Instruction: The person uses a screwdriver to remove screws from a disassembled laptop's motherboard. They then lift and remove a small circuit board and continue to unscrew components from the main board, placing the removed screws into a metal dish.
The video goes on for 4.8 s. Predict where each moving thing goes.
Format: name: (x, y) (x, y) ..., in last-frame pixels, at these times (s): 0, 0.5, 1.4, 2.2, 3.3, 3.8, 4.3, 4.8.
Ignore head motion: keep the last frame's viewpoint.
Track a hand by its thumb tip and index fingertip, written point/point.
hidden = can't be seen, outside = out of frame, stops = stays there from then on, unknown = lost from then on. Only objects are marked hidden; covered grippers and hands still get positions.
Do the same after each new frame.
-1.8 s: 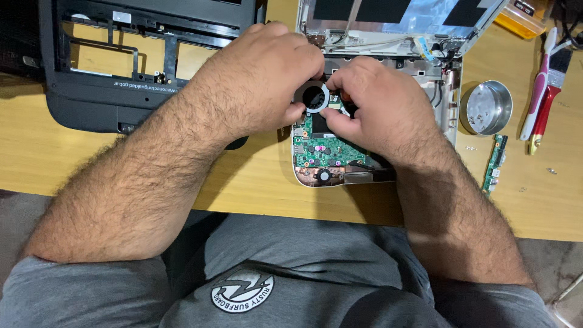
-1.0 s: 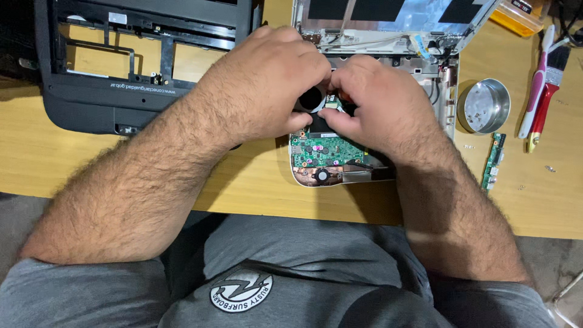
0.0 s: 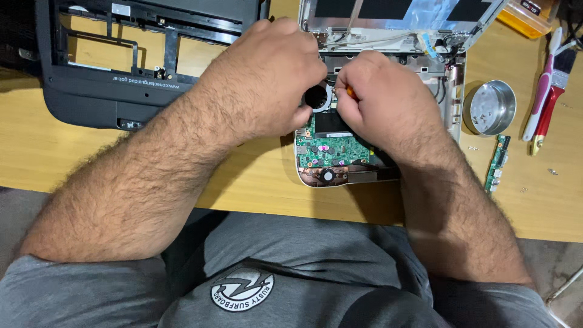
small orange screwdriver: (351, 92) (354, 92) (345, 101) (350, 99) (330, 114) (333, 108) stops
left hand: (306, 110)/(303, 83) (302, 103)/(300, 83) (297, 95)/(299, 86) (300, 98)/(306, 89) (299, 86)/(307, 87) (306, 82)/(304, 84) stops
right hand: (345, 93)/(348, 93) (344, 96)/(341, 91) (329, 111)/(328, 83) (334, 115)/(335, 89) (333, 118)/(338, 91) (333, 110)/(335, 90) stops

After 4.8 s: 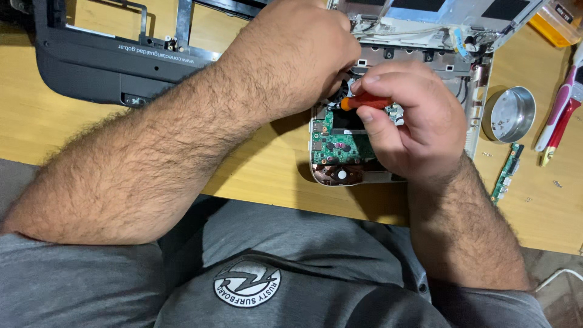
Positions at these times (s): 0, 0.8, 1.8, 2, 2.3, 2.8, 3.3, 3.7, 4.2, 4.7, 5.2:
small orange screwdriver: (362, 102) (355, 107) (352, 118) (355, 113) (358, 105) (358, 104) (352, 108) (359, 104) (356, 107) (417, 140) (429, 158)
left hand: (332, 72)/(327, 69) (337, 75)/(330, 67) (310, 67)/(312, 70) (311, 69)/(314, 68) (316, 66)/(319, 67) (323, 64)/(321, 66) (318, 74)/(320, 71) (322, 66)/(317, 68) (322, 71)/(319, 70) (332, 72)/(328, 73) (342, 73)/(337, 71)
right hand: (364, 103)/(367, 83) (377, 110)/(362, 93) (365, 123)/(355, 117) (385, 109)/(365, 115) (399, 106)/(372, 107) (385, 108)/(372, 98) (385, 107)/(360, 101) (388, 106)/(366, 92) (378, 115)/(359, 98) (446, 161)/(456, 159) (422, 180)/(434, 185)

